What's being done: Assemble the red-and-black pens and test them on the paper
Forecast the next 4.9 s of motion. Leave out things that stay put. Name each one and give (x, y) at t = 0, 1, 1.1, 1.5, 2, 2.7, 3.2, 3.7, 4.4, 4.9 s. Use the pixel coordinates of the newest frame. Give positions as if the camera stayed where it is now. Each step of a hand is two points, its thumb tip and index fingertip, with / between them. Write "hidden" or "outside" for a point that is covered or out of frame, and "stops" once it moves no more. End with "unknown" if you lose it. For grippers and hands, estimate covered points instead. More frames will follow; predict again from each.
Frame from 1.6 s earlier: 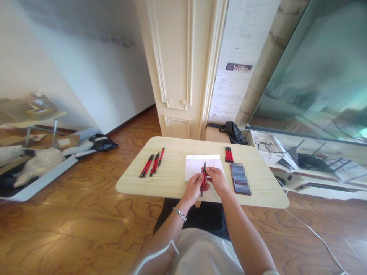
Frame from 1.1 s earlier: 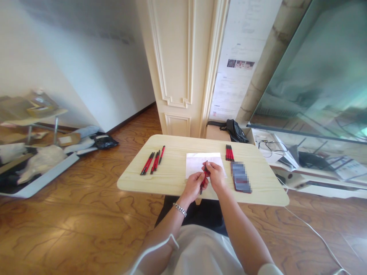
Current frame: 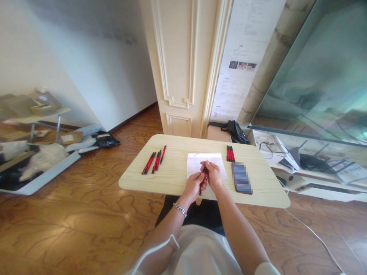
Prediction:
black pen grip tip: (205, 167) (207, 167) (206, 166) (207, 166) (207, 167) (207, 166) (208, 165) (210, 162) (214, 153) (199, 164)
left hand: (205, 173)/(205, 179) (207, 174)/(208, 178) (207, 174)/(208, 177) (207, 174)/(209, 177) (207, 175)/(209, 176) (207, 175)/(209, 177) (207, 175)/(209, 175) (208, 176)/(210, 175) (208, 177)/(210, 172) (205, 176)/(207, 170)
right hand: (208, 161)/(202, 164) (208, 162)/(204, 165) (208, 161)/(204, 163) (209, 162)/(205, 164) (208, 162)/(205, 164) (209, 163)/(205, 164) (208, 163)/(207, 165) (211, 160)/(208, 160) (215, 149)/(212, 151) (198, 165)/(200, 166)

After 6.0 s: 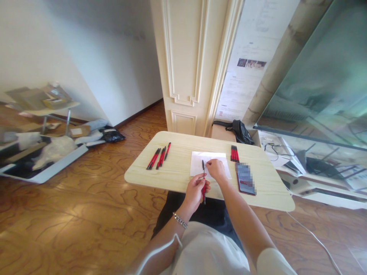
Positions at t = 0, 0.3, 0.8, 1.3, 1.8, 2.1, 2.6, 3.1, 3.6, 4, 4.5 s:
red pen barrel: (204, 190) (203, 190) (208, 192) (208, 194) (204, 192) (207, 192) (209, 194) (208, 192) (212, 182) (220, 164) (219, 167)
thin ink refill: (204, 173) (203, 173) (209, 172) (214, 163) (210, 166) stops
left hand: (206, 179)/(206, 175) (205, 179)/(205, 175) (210, 181)/(211, 178) (210, 181)/(211, 179) (207, 179)/(207, 177) (209, 178)/(207, 175) (212, 181)/(211, 177) (209, 178)/(209, 178) (212, 176)/(209, 171) (209, 177)/(208, 175) (201, 173)/(201, 173)
right hand: (207, 164)/(208, 169) (208, 164)/(208, 167) (210, 171)/(209, 174) (214, 161)/(213, 164) (211, 163)/(211, 165) (210, 177)/(206, 185) (213, 173)/(212, 170) (214, 164)/(214, 163) (212, 182)/(212, 182) (220, 166)/(220, 165) (223, 165)/(223, 169)

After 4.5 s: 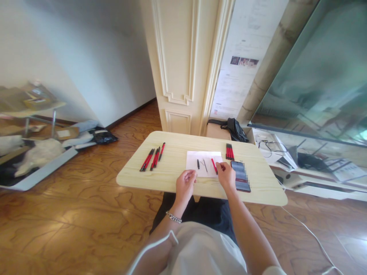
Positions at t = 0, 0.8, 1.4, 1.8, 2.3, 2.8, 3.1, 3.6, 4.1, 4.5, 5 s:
red pen barrel: (214, 166) (215, 166) (214, 163) (205, 171) (202, 171) stops
left hand: (196, 173)/(196, 172) (189, 173)/(189, 174) (191, 173)/(191, 173) (207, 173)/(208, 172) (204, 173)/(204, 174) stops
right hand: (218, 163)/(218, 167) (214, 161)/(216, 164) (214, 158)/(215, 164) (207, 171)/(204, 170) (212, 164)/(211, 163) (211, 163)/(209, 162) (210, 163)/(207, 160) (207, 167)/(205, 166) (209, 165)/(207, 164) (208, 166)/(209, 166) (209, 164)/(207, 163)

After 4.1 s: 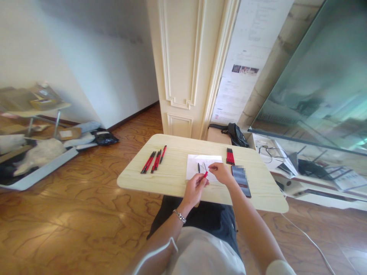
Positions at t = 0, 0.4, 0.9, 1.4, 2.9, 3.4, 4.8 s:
thin ink refill: (205, 167) (205, 166) (208, 164) (212, 160) (207, 169) (207, 167) (206, 166)
right hand: (210, 170)/(208, 168) (209, 170)/(210, 170) (210, 168)/(208, 167) (212, 163)/(211, 162) (203, 167)/(204, 168) (214, 157)/(213, 156) (200, 166)/(202, 168)

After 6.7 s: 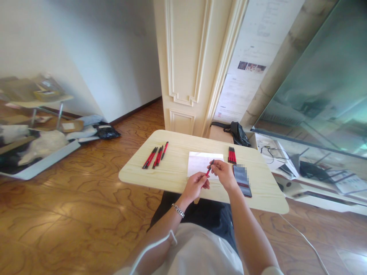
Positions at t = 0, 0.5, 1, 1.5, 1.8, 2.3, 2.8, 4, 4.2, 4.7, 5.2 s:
red pen barrel: (206, 175) (205, 175) (206, 175) (206, 175) (206, 175) (206, 175) (206, 175) (206, 176) (206, 175) (204, 173) (228, 170)
black pen grip tip: (211, 164) (210, 165) (210, 166) (210, 168) (209, 167) (210, 168) (210, 168) (208, 168) (208, 168) (189, 166) (217, 178)
left hand: (207, 176)/(209, 179) (209, 178)/(206, 178) (209, 178)/(207, 178) (209, 178)/(207, 179) (209, 178)/(207, 178) (209, 178)/(207, 179) (209, 178)/(207, 179) (210, 179)/(207, 181) (210, 178)/(208, 180) (205, 172)/(203, 172) (199, 174)/(200, 171)
right hand: (212, 166)/(210, 164) (208, 166)/(209, 170) (214, 162)/(211, 162) (212, 163)/(212, 167) (214, 162)/(210, 164) (212, 163)/(211, 166) (212, 163)/(211, 164) (211, 163)/(208, 164) (211, 162)/(207, 163) (211, 179)/(209, 176) (239, 163)/(235, 164)

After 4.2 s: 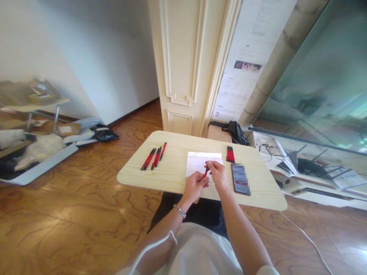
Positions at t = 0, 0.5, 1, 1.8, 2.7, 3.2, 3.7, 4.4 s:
red pen barrel: (205, 175) (202, 172) (226, 169) (231, 169) (228, 167) (223, 168) (220, 170) (229, 166)
black pen grip tip: (207, 167) (188, 166) (215, 178) (219, 178) (217, 174) (210, 169) (209, 170) (219, 174)
left hand: (209, 178)/(206, 179) (203, 172)/(201, 172) (198, 174)/(199, 171) (199, 177)/(203, 175) stops
right hand: (210, 162)/(206, 163) (210, 178)/(208, 175) (237, 162)/(233, 163) (238, 158)/(232, 160) (233, 156)/(226, 163) (215, 165)/(216, 169) (210, 170)/(210, 171) (220, 163)/(219, 167)

